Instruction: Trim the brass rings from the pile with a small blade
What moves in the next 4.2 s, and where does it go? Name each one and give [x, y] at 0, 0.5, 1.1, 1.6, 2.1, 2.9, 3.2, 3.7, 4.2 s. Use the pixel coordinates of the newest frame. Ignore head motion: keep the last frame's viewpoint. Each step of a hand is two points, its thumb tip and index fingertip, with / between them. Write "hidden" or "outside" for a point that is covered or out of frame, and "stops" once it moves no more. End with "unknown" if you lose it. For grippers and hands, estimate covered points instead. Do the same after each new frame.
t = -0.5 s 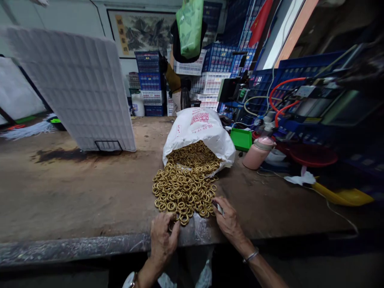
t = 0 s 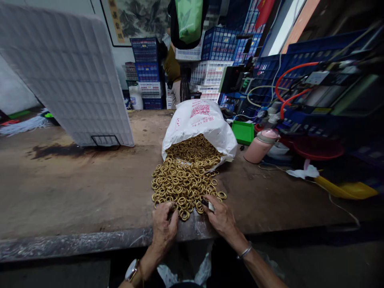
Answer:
small blade with white handle: [209, 206] [202, 211] [204, 204] [208, 199] [196, 221] [187, 232] [185, 234] [177, 249] [182, 239]
brass ring: hidden [183, 216] [185, 216] [194, 201] [187, 216] [174, 243] [173, 247] [170, 243] [176, 263]
left hand: [176, 212]/[175, 205] [172, 213]/[173, 208] [181, 213]/[184, 208] [191, 202]/[195, 201] [182, 229]/[185, 232] [173, 247]/[172, 255] [170, 249]/[172, 257] [168, 246]/[170, 255] [170, 263]/[172, 274]
right hand: [206, 205]/[203, 197] [204, 211]/[200, 208] [205, 205]/[197, 199] [197, 200]/[197, 206] [185, 223]/[190, 233] [175, 235]/[178, 242] [174, 235]/[175, 243] [185, 254]/[174, 253] [189, 245]/[181, 241]

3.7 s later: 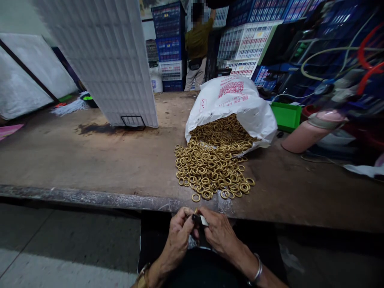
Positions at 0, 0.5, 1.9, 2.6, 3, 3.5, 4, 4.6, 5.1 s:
small blade with white handle: [201, 220] [206, 213] [207, 200] [205, 202] [200, 205] [197, 212] [194, 214] [198, 190] [197, 185]
brass ring: [196, 214] [202, 230] [197, 213] hidden hidden hidden hidden [173, 237] [175, 222]
brass ring: hidden hidden [196, 205] [192, 209] [193, 209] [188, 206] [185, 207] [178, 217] [176, 215]
left hand: [195, 215]/[196, 222] [198, 229]/[198, 237] [194, 210]/[198, 203] [188, 210]/[191, 210] [193, 210]/[192, 217] [188, 206]/[186, 211] [185, 210]/[185, 218] [178, 211]/[183, 221] [177, 199]/[180, 205]
right hand: [208, 226]/[198, 223] [213, 219]/[204, 215] [197, 207]/[201, 210] [195, 202]/[198, 210] [192, 204]/[194, 212] [200, 214]/[193, 212] [199, 217]/[192, 213] [204, 192]/[200, 184] [202, 186]/[201, 184]

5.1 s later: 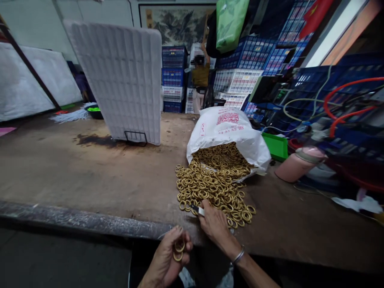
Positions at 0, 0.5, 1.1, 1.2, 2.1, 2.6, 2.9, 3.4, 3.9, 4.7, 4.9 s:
small blade with white handle: [199, 210] [203, 220] [205, 218] [201, 222] [194, 216] [179, 206] [193, 207] [192, 214] [198, 219] [205, 199] [202, 194]
brass ring: [178, 255] hidden hidden hidden hidden [166, 252] [170, 242] hidden hidden [186, 255] [184, 255]
brass ring: [179, 246] hidden hidden hidden hidden [166, 247] [171, 238] hidden hidden [187, 250] [185, 250]
brass ring: hidden [192, 219] [193, 222] [193, 222] [187, 235] [169, 238] [172, 233] hidden hidden [187, 245] [186, 245]
brass ring: hidden hidden hidden hidden hidden hidden [183, 209] [183, 217] [189, 220] [193, 232] [190, 233]
left hand: [182, 227]/[183, 235] [189, 216]/[191, 221] [190, 221]/[191, 232] [191, 222]/[190, 231] [184, 233]/[185, 245] [169, 225]/[172, 227] [175, 217]/[175, 218] [185, 220]/[185, 226] [189, 218]/[189, 230] [191, 225]/[195, 237] [190, 225]/[191, 227]
right hand: [205, 212]/[202, 210] [196, 216]/[197, 220] [198, 215]/[198, 223] [198, 222]/[196, 226] [202, 221]/[196, 216] [188, 210]/[184, 204] [186, 206]/[185, 209] [184, 212]/[188, 221] [197, 221]/[194, 225] [212, 205]/[205, 200] [208, 195]/[205, 194]

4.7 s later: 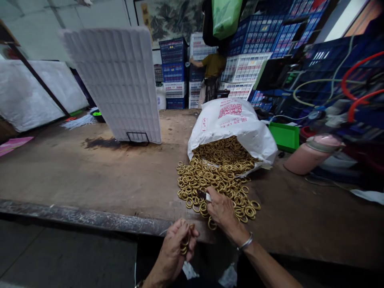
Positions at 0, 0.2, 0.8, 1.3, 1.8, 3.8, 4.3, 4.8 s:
small blade with white handle: [206, 196] [203, 191] [206, 193] [213, 204] [207, 204] [214, 226] [215, 227] [230, 219]
brass ring: [184, 250] [182, 251] [189, 233] hidden hidden hidden hidden hidden
brass ring: hidden hidden hidden [202, 205] [196, 211] hidden hidden hidden
left hand: [188, 222]/[193, 233] [188, 222]/[189, 224] [192, 209]/[191, 213] [202, 205]/[202, 210] [195, 212]/[196, 217] [206, 251]/[203, 261] unknown
right hand: [213, 201]/[206, 197] [208, 192]/[206, 190] [213, 196]/[204, 193] [205, 204]/[207, 214] [197, 206]/[198, 214] [219, 228]/[212, 219] [222, 230]/[216, 223] [218, 215]/[221, 218]

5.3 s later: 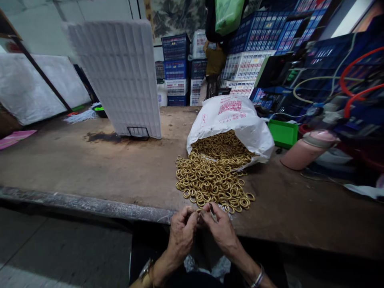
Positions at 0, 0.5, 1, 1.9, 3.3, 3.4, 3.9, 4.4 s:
small blade with white handle: [213, 212] [215, 208] [204, 220] [184, 194] [198, 207] [197, 207] [198, 208] [192, 216]
brass ring: [200, 212] [201, 215] [198, 214] [177, 230] hidden hidden hidden hidden
left hand: [198, 212]/[200, 219] [199, 214]/[201, 222] [198, 218]/[197, 226] [178, 212]/[180, 221] [188, 212]/[188, 213] [187, 211]/[188, 214] [185, 212]/[186, 224] [186, 212]/[185, 221]
right hand: [201, 210]/[204, 216] [205, 207]/[205, 216] [209, 226]/[201, 222] [193, 197]/[188, 193] [188, 205]/[192, 213] [187, 205]/[192, 214] [189, 205]/[192, 214] [200, 223]/[191, 220]

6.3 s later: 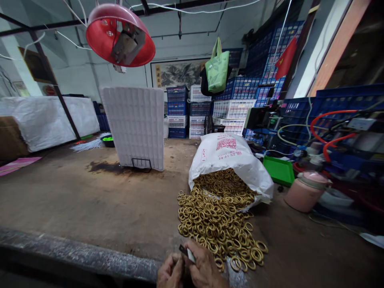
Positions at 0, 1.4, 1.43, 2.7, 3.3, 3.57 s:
small blade with white handle: [188, 253] [196, 274] [197, 275] [212, 252] [210, 253] [208, 255]
left hand: [183, 256]/[184, 267] [191, 268]/[191, 285] [192, 271]/outside [197, 267]/[201, 258] [200, 266]/[198, 277] [198, 266]/[198, 279]
right hand: [189, 258]/[184, 259] [207, 281]/[198, 275] [208, 280]/[199, 274] [202, 253]/[204, 257] [198, 256]/[200, 263] [196, 256]/[200, 265]

